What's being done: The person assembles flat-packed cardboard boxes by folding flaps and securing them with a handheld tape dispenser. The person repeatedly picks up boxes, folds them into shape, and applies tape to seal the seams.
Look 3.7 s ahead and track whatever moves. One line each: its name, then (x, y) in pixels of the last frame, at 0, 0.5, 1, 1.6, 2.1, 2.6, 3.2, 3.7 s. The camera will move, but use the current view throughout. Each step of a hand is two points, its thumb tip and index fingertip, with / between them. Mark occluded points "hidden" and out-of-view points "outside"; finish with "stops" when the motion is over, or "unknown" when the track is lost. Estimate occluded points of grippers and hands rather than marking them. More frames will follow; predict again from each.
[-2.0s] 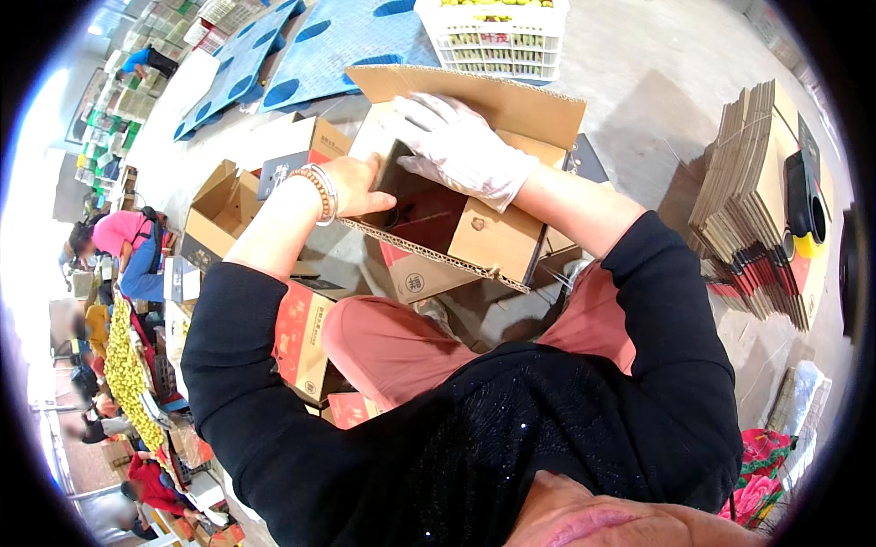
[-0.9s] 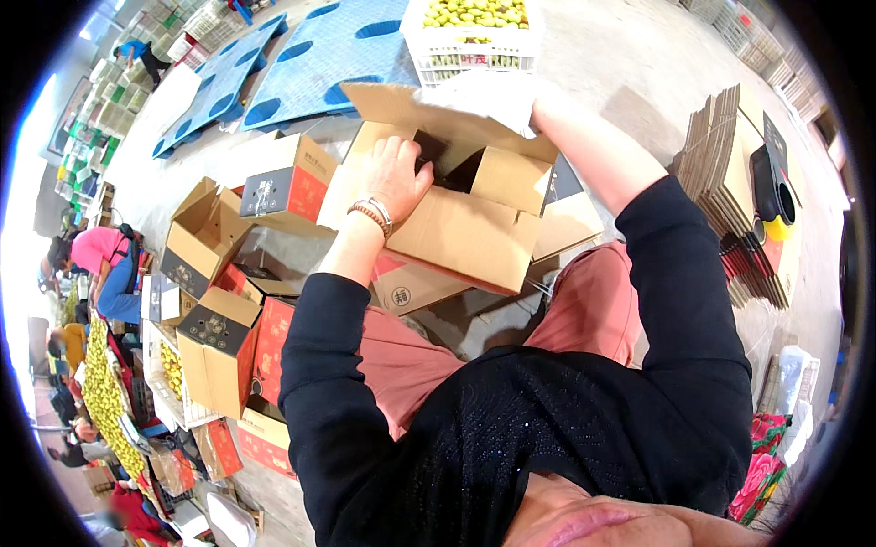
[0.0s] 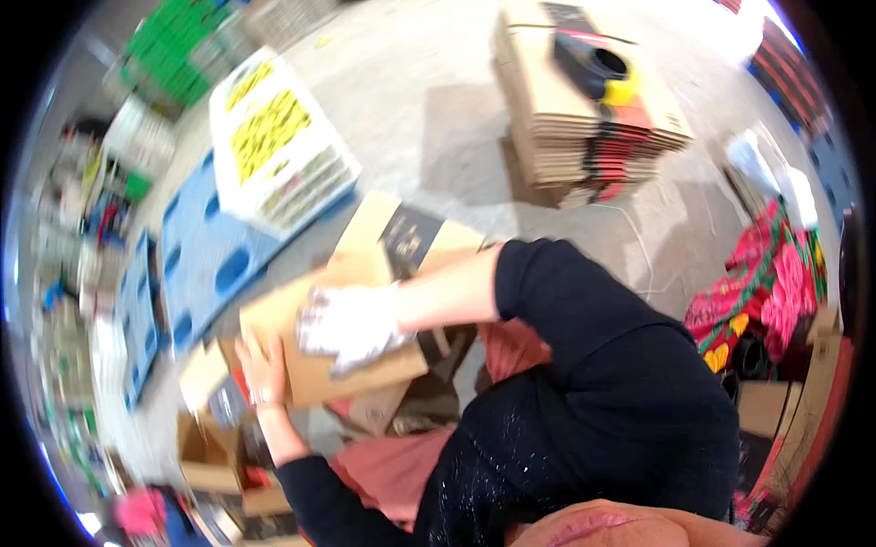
printed cardboard box: (335, 335) (344, 324) (352, 313) (360, 341) (353, 345) (338, 360) (338, 360) (330, 362)
black and yellow tape dispenser: (597, 68) (591, 73) (507, 35) (230, 325) (288, 322) (291, 323) (294, 321) (286, 328)
left hand: (278, 341)/(252, 328) (277, 333)/(249, 324) (287, 321)/(256, 317) (286, 329)/(259, 324) (253, 341)/(244, 331) (229, 332)/(238, 334) (228, 349)/(235, 354) (266, 347)/(264, 345)
right hand: (341, 370)/(312, 341) (577, 66)/(593, 32) (499, 32)/(492, 25) (226, 307)/(217, 299) (288, 324)/(278, 307) (305, 332)/(279, 311) (275, 323)/(277, 306) (258, 326)/(267, 318)

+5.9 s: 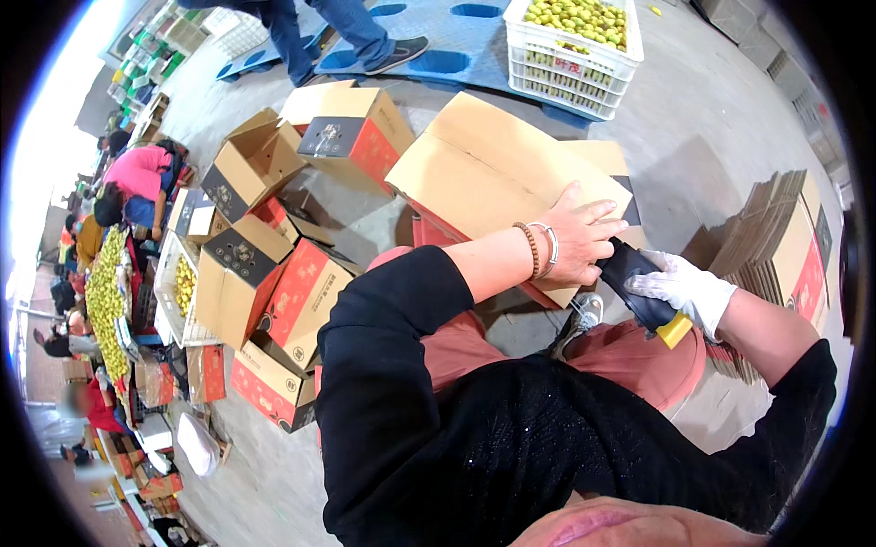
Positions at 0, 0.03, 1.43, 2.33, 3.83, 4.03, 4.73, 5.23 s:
printed cardboard box: (504, 191) (502, 192) (280, 278) (282, 514) stops
printed cardboard box: (595, 171) (595, 171) (595, 171) (595, 171) (540, 202) (565, 171) (517, 183) (534, 182)
black and yellow tape dispenser: (641, 290) (641, 293) (384, 157) (531, 188) (667, 191) (702, 189) (675, 145) (685, 124)
left hand: (592, 274)/(602, 253) (592, 275)/(601, 253) (171, 371)/(176, 334) (353, 272)/(347, 258) (432, 199)/(428, 193) (400, 170)/(393, 155) (337, 172)/(344, 162) (337, 176)/(351, 168)
right hand: (633, 282)/(627, 271) (633, 284)/(626, 274) (357, 135)/(347, 112) (552, 170)/(542, 163) (696, 174)/(690, 167) (713, 170)/(717, 166) (673, 146)/(678, 144) (682, 136)/(685, 129)

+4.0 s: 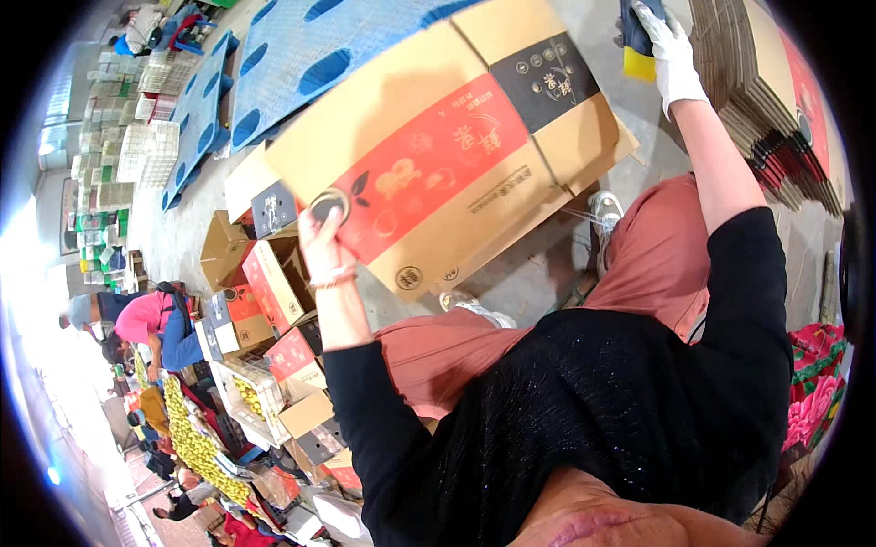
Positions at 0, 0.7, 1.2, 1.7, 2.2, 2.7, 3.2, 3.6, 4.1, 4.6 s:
printed cardboard box: (452, 148) (443, 156) (449, 155) (459, 137) (433, 158) (433, 165) (414, 186) (437, 144) (433, 184) (445, 186)
black and yellow tape dispenser: (641, 34) (582, 4) outside outside (352, 45) (313, 128) (323, 129) outside (372, 68) (370, 80)
left hand: (336, 214)/(321, 205) (276, 269)/(281, 248) (276, 276)/(285, 256) (306, 217)/(303, 202) (321, 184)/(311, 171) (414, 199)/(385, 205) (404, 199)/(360, 199) (413, 150)/(355, 141) (377, 151)/(314, 146) (359, 164)/(344, 157)
right hand: (639, 8)/(640, 1) (580, 6)/(585, 1) outside outside (392, 91)/(358, 3) (347, 144)/(319, 88) (348, 139)/(325, 90) outside (364, 30)/(352, 24) (363, 56)/(351, 50)

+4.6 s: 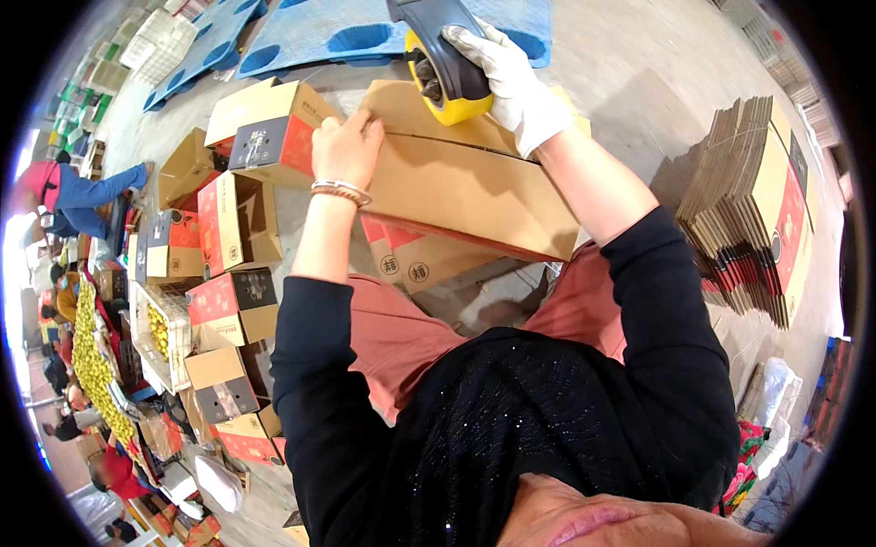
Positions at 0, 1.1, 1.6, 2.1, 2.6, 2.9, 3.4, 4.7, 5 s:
printed cardboard box: (472, 175) (410, 221) (410, 221) (449, 179) (463, 181) (470, 182) (472, 166) (461, 156) (482, 157)
black and yellow tape dispenser: (445, 57) (459, 117) (510, 127) (496, 126) (489, 128) (523, 141) (705, 241) (625, 200) (612, 177)
left hand: (380, 128)/(367, 115) (365, 76)/(388, 89) (267, 99)/(267, 108) (364, 139)/(364, 142) (387, 115)/(364, 115) (381, 119)/(357, 112) (367, 116)/(342, 104) (598, 220)/(590, 212) (334, 137)/(310, 129)
right hand: (454, 34)/(442, 25) (477, 100)/(451, 90) (516, 109)/(500, 105) (501, 101)/(496, 102) (487, 105)/(475, 109) (531, 106)/(505, 113) (726, 245)/(702, 209) (602, 179)/(596, 175) (608, 139)/(601, 143)

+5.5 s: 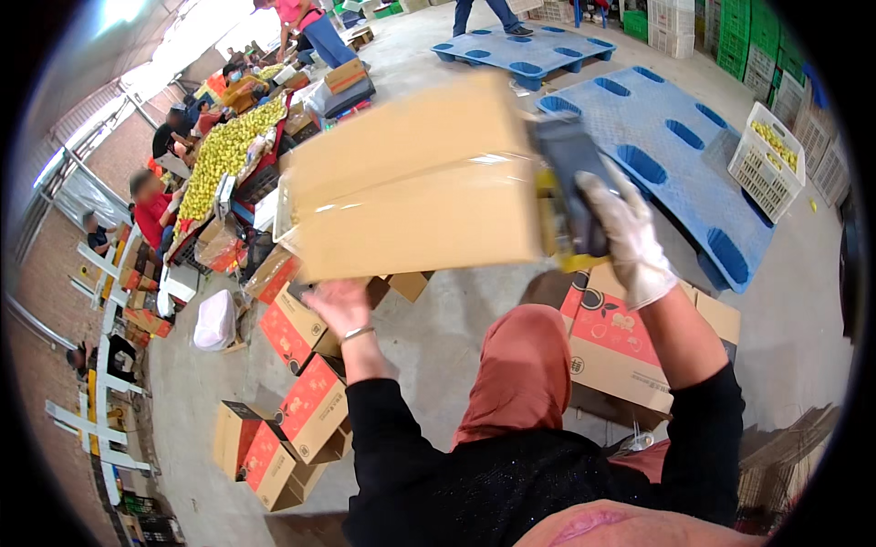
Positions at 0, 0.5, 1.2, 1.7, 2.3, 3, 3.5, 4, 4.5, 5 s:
printed cardboard box: (411, 185) (261, 372) stops
printed cardboard box: (637, 335) (637, 335) (710, 306) (669, 309) (672, 313) (716, 314) (727, 324) (728, 321) (727, 322) (698, 319)
black and yellow tape dispenser: (569, 189) (752, 309) (766, 375) (780, 329) (783, 320) (769, 291) (814, 297) (681, 215) (690, 215) (759, 207)
left hand: (317, 291)/(337, 263) (556, 258)/(551, 258) (626, 244)/(621, 238) (581, 230)/(580, 232) (570, 233)/(575, 227) (631, 238)/(624, 223) (643, 266)/(637, 249) (649, 302)/(636, 279) (683, 306)/(662, 295) (681, 289)/(671, 274)
right hand: (602, 185)/(599, 172) (755, 300)/(762, 298) (775, 362)/(774, 369) (778, 356)/(770, 344) (775, 335)/(769, 326) (757, 309)/(756, 305) (832, 294)/(837, 269) (699, 227)/(695, 196) (702, 223)/(700, 197) (777, 189)/(769, 180)

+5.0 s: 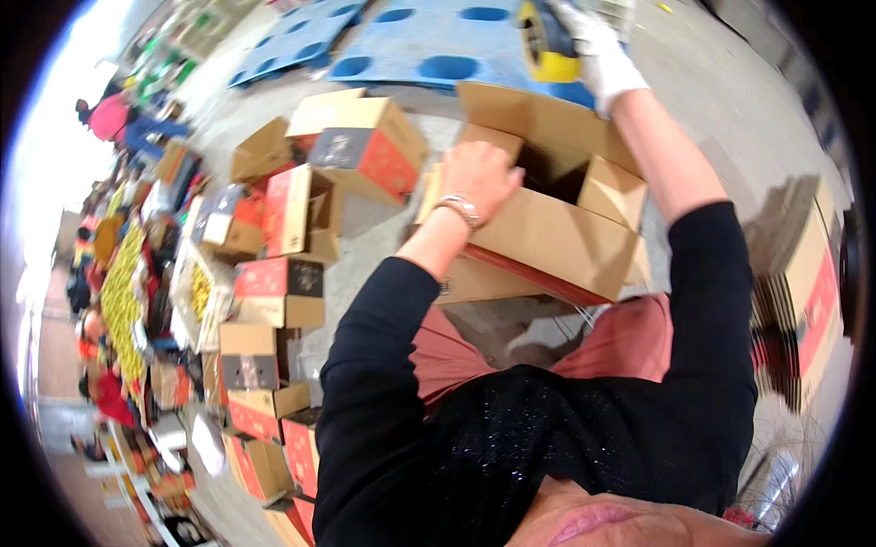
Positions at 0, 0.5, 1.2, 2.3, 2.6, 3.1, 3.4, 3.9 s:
printed cardboard box: (547, 198) (540, 225) (533, 223) stops
black and yellow tape dispenser: (550, 38) (527, 102) (528, 138) (548, 174) (552, 177) (562, 182) (554, 180) (552, 180)
left hand: (516, 175)/(497, 168) (481, 138)/(457, 112) (479, 170)/(454, 142) (478, 121)/(498, 136) (490, 134)/(506, 143) (378, 108)/(379, 117) (428, 161)/(431, 167) (450, 149)/(440, 156)
right hand: (560, 6)/(548, 2) (551, 71)/(543, 60) (549, 110)/(527, 105) (550, 168)/(537, 161) (559, 170)/(545, 162) (568, 177)/(559, 169) (551, 169)/(548, 166) (552, 167)/(547, 167)

